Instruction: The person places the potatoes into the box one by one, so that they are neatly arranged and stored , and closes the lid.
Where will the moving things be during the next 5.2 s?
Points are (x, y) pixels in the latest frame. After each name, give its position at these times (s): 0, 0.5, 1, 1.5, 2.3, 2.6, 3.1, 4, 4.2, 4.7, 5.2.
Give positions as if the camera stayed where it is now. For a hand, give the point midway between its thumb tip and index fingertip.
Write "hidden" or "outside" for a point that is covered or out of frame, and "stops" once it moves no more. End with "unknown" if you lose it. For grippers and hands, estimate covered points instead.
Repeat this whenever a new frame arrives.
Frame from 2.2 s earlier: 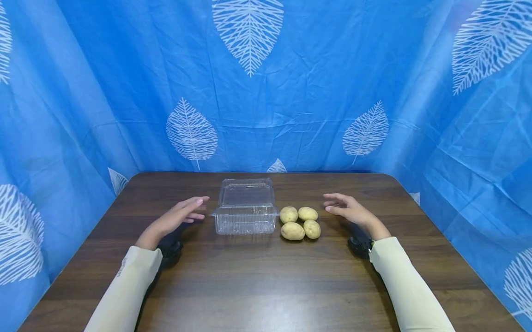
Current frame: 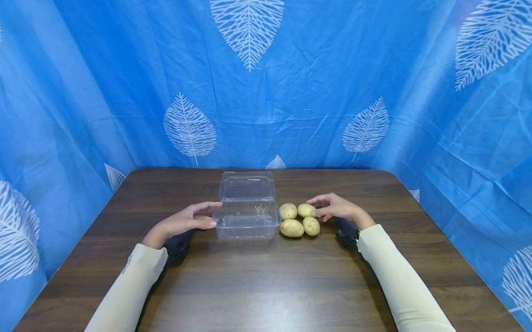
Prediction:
yellow potato: (307, 210) (306, 211) (306, 210) (308, 206) (308, 201) (304, 200) (300, 201) (289, 203) (285, 203) (279, 204) (272, 204)
right hand: (311, 210) (310, 209) (309, 210) (311, 206) (311, 200) (308, 200) (304, 200) (291, 203) (288, 204) (281, 203) (275, 204)

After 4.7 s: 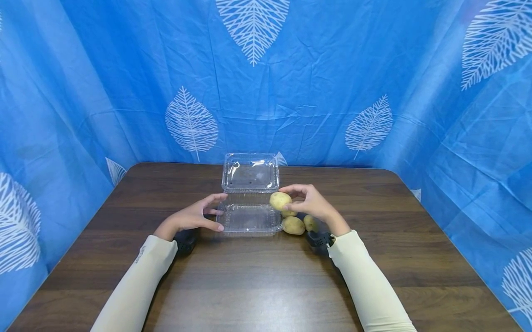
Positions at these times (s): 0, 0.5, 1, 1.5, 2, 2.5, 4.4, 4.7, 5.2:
yellow potato: (281, 201) (274, 201) (265, 203) (260, 204) (255, 204) (249, 206) (235, 220) stops
right hand: (283, 201) (277, 201) (268, 202) (262, 203) (257, 204) (252, 206) (238, 218) stops

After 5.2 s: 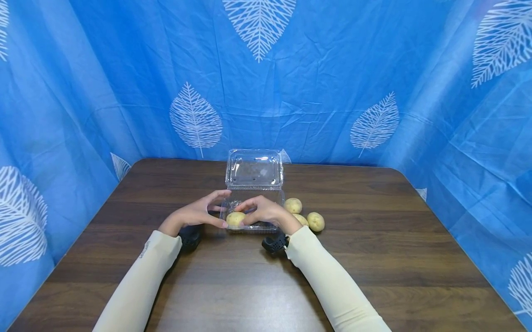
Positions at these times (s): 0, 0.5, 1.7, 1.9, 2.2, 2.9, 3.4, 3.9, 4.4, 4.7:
right hand: (240, 219) (240, 214) (255, 201) (258, 202) (264, 203) (279, 199) (290, 198) (303, 197) (311, 200) (315, 204)

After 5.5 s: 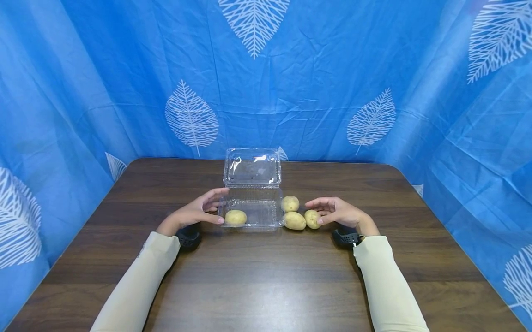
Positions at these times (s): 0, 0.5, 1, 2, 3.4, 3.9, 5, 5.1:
yellow potato: (313, 219) (313, 219) (313, 219) (311, 207) (301, 197) (295, 197) (281, 195) (279, 195)
right hand: (315, 215) (315, 218) (315, 218) (314, 206) (303, 196) (297, 195) (282, 194) (281, 194)

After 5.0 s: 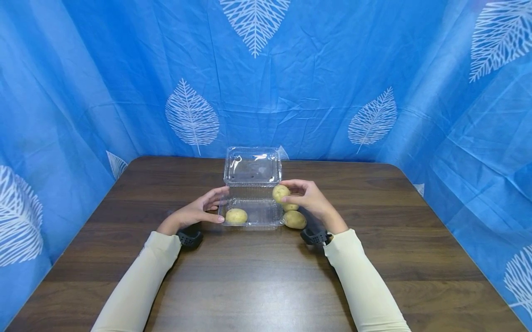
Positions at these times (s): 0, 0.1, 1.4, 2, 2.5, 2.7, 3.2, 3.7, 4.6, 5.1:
yellow potato: (282, 194) (279, 194) (266, 195) (262, 195) (258, 195) (256, 194) (251, 192) (246, 195) (242, 197) (240, 200)
right hand: (283, 193) (281, 193) (268, 193) (263, 194) (259, 194) (257, 193) (253, 192) (248, 194) (243, 196) (241, 197)

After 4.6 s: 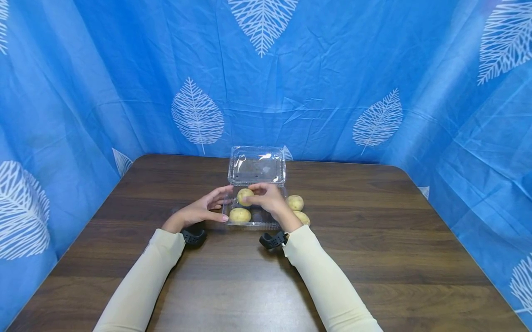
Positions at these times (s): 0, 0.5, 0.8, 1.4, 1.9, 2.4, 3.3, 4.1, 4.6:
right hand: (247, 195) (245, 197) (246, 198) (246, 198) (247, 196) (253, 198) (264, 198) (276, 193) (285, 190)

